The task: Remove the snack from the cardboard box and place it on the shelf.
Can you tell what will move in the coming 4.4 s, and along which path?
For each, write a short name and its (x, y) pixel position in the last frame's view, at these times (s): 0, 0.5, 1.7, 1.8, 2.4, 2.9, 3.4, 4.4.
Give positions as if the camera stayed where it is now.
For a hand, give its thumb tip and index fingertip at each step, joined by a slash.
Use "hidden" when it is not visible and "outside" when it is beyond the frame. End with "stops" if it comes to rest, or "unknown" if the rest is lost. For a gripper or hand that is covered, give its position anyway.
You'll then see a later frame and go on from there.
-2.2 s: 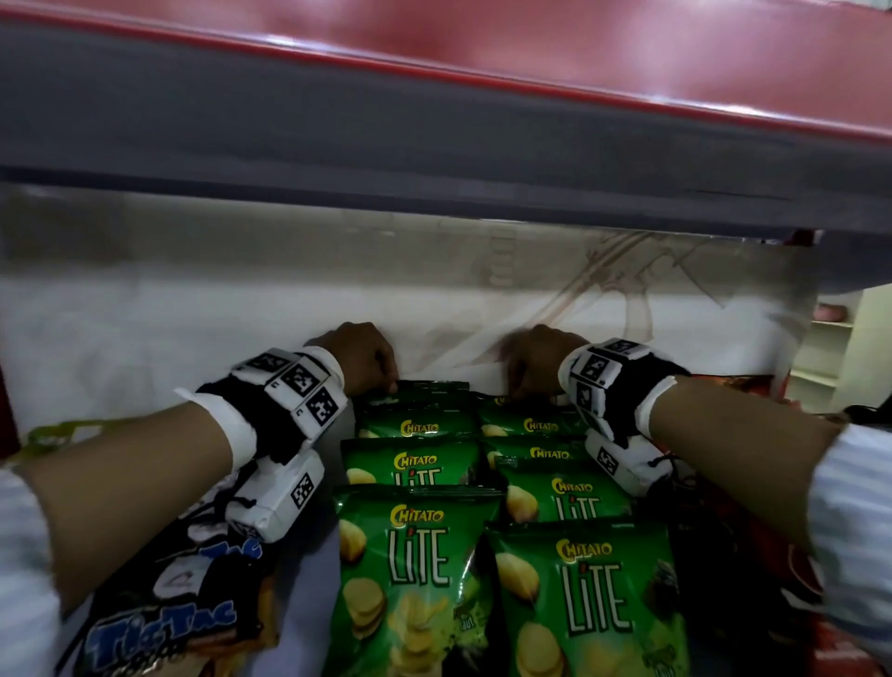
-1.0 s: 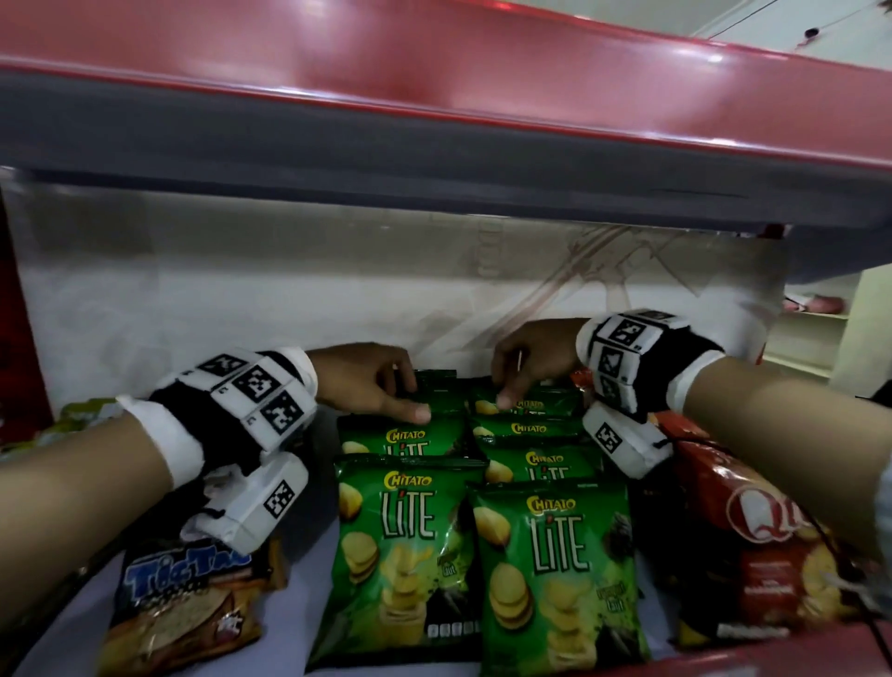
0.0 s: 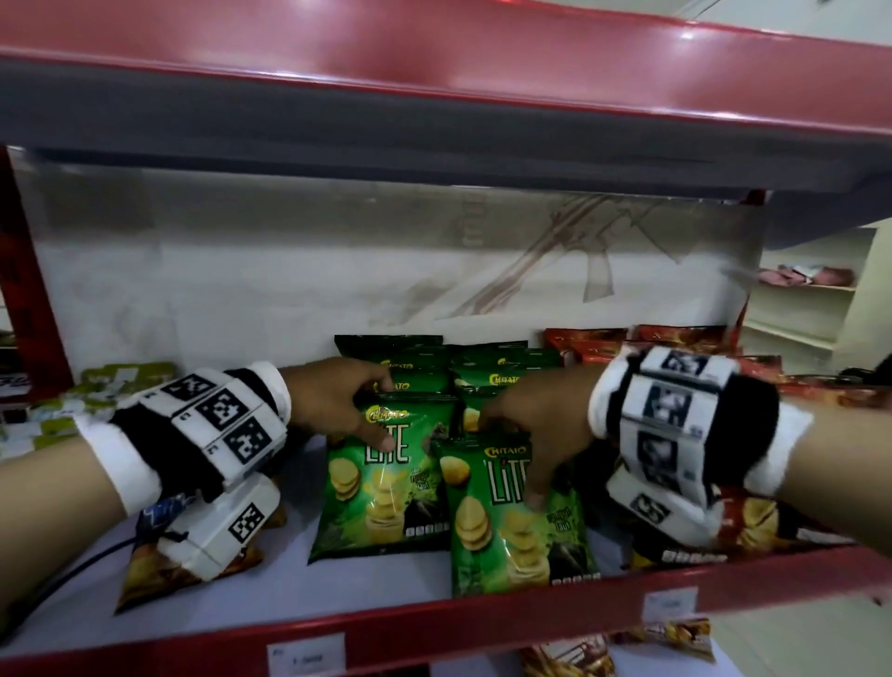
green Chitato Lite chip bag: (516, 519) (378, 520) (373, 523) (372, 524) (388, 516) stops
green Chitato Lite chip bag: (386, 479) hidden (394, 416) stops
red Qtela chip bag: hidden (728, 453) (728, 453) (728, 453) (728, 453) (728, 453) (728, 453) (713, 475)
red Qtela chip bag: hidden (837, 449) (837, 449) (837, 449) (837, 449) (837, 449) (837, 449) (784, 457)
left hand: (394, 444)/(397, 391) (378, 419)/(387, 400) (370, 523)/(395, 391) (371, 523)/(395, 390) (393, 484)/(395, 379) (519, 369)/(523, 376) (668, 476)/(595, 425) (788, 453)/(658, 379)
right hand: (527, 499)/(487, 429) (381, 498)/(365, 421) (524, 347)/(565, 346) (522, 343)/(553, 347) (512, 308)/(538, 303) (654, 309)/(656, 302) (872, 382)/(880, 352) (865, 343)/(792, 373)

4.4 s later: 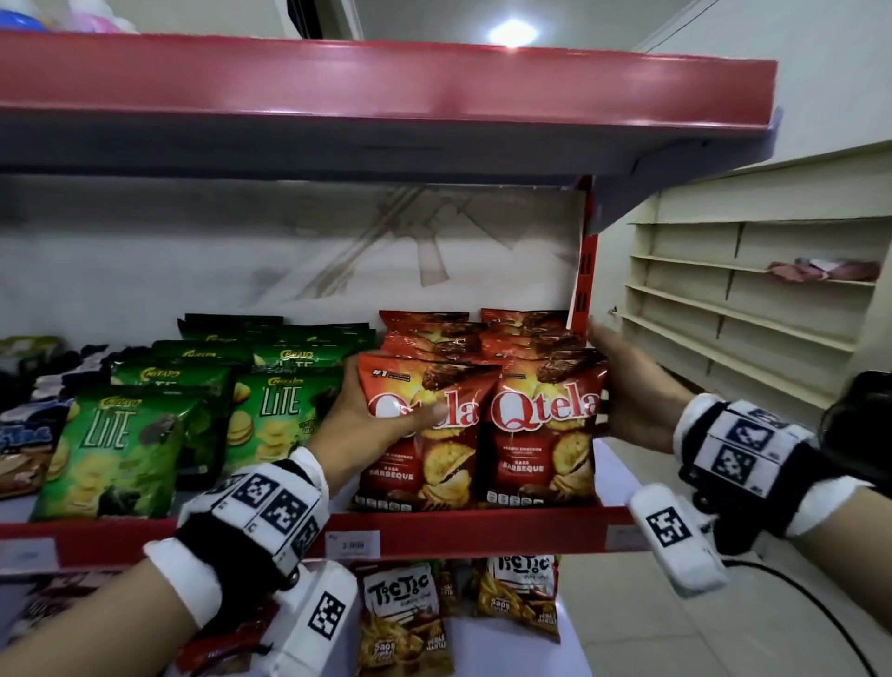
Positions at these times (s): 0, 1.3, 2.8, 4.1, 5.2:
red Qtela chip bag: (544, 430) (551, 447) (551, 447) (550, 430) (563, 434)
left hand: (442, 410)/(386, 348) (424, 325)/(410, 321) (432, 332)/(423, 321) (444, 488)/(471, 375) (453, 434)/(389, 367)
right hand: (582, 317)/(559, 349) (549, 332)/(543, 328) (562, 327)/(573, 329) (559, 464)/(546, 354) (552, 388)/(587, 360)

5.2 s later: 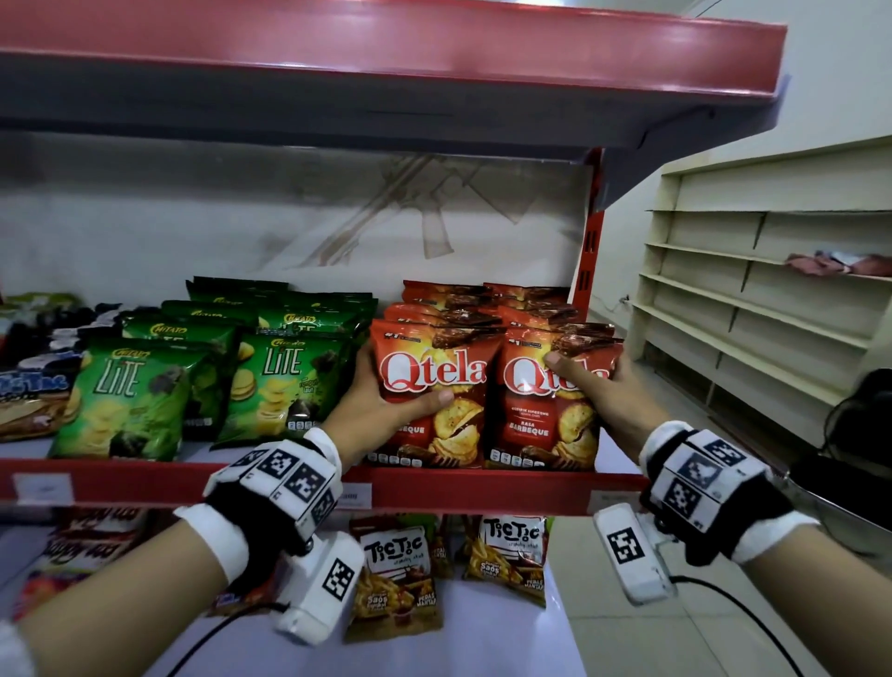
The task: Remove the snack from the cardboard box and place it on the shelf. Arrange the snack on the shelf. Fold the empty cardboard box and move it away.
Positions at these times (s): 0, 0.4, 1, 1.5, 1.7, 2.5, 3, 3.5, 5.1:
left hand: (445, 398)/(387, 333) (397, 368)/(363, 335) (246, 398)/(244, 403) (137, 488)/(130, 476) (152, 547)/(142, 538) outside outside outside outside
right hand: (544, 357)/(583, 335) (597, 325)/(660, 301) (433, 413)/(440, 385) (265, 542)/(324, 452) (274, 614)/(326, 521) outside outside outside outside

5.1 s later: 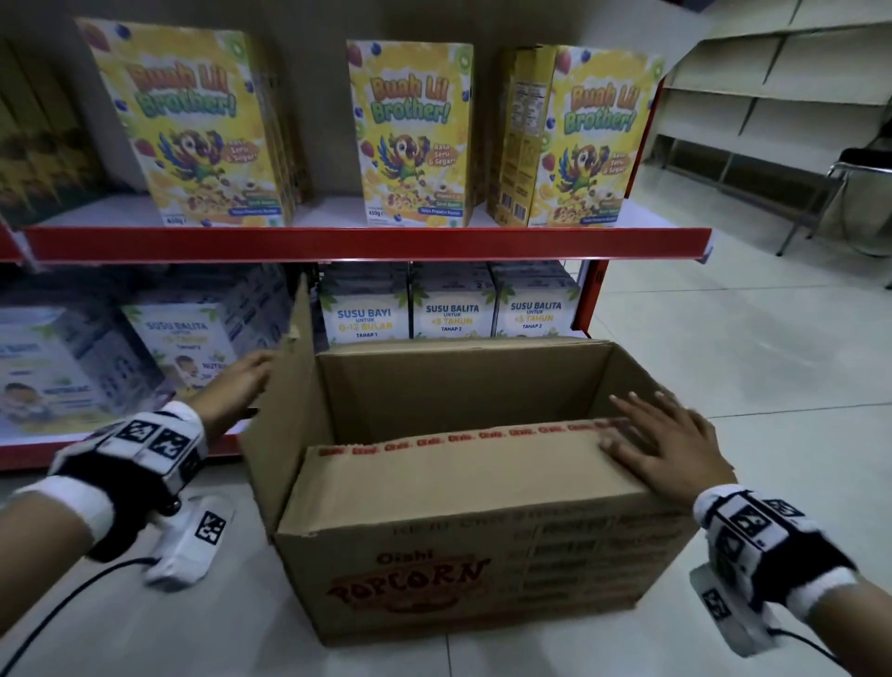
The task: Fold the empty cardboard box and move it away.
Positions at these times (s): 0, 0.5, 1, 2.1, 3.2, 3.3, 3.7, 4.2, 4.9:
Oishi Popcorn cardboard box: (474, 489) (477, 472) (473, 491) (470, 518) (409, 504) (386, 504) (203, 516) outside outside
left hand: (285, 359)/(293, 366) (328, 355)/(310, 350) (301, 400)/(317, 360) (289, 415)/(314, 398) (205, 428)/(210, 416) (180, 429)/(188, 417) outside outside unknown
right hand: (606, 436)/(610, 392) (609, 444)/(633, 395) (624, 440)/(664, 394) (671, 440)/(672, 421) (572, 391)/(565, 390) (557, 387)/(549, 385) (424, 366)/(428, 358) (197, 353)/(205, 347) outside

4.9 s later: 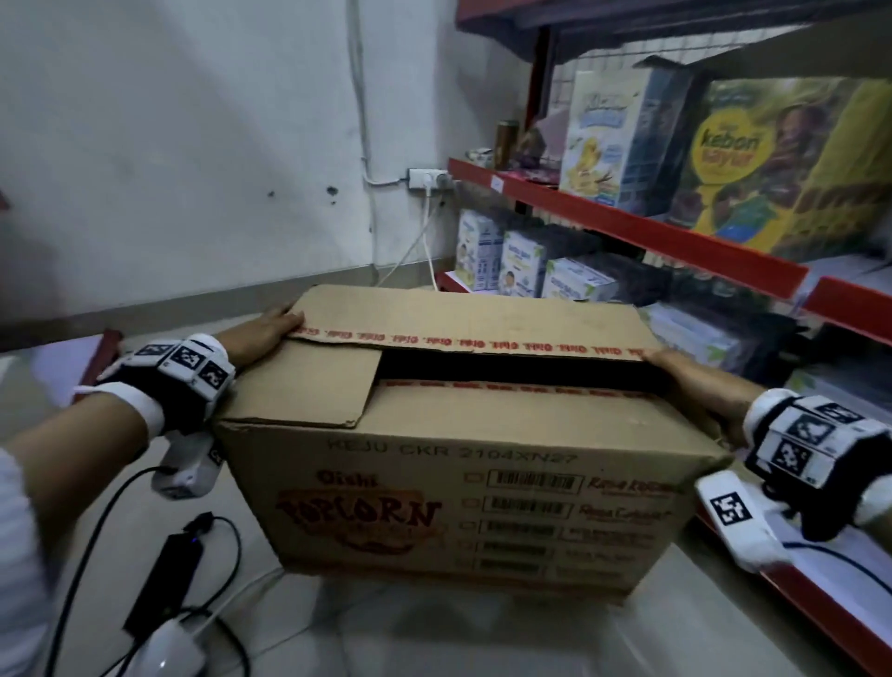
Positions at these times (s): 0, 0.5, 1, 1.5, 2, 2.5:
Oishi Popcorn cardboard box: (467, 440) (379, 303) (343, 228) (304, 249) (304, 271) (305, 262)
left hand: (299, 310)/(294, 306) (185, 217)/(176, 222) (143, 156)/(130, 166) (192, 214)/(186, 215) (203, 253)/(194, 253) (205, 246)/(194, 247)
right hand: (651, 344)/(641, 351) (521, 210)/(535, 230) (495, 161)/(496, 176) (399, 226)/(397, 232) (395, 243)/(392, 240) (383, 231)/(384, 221)

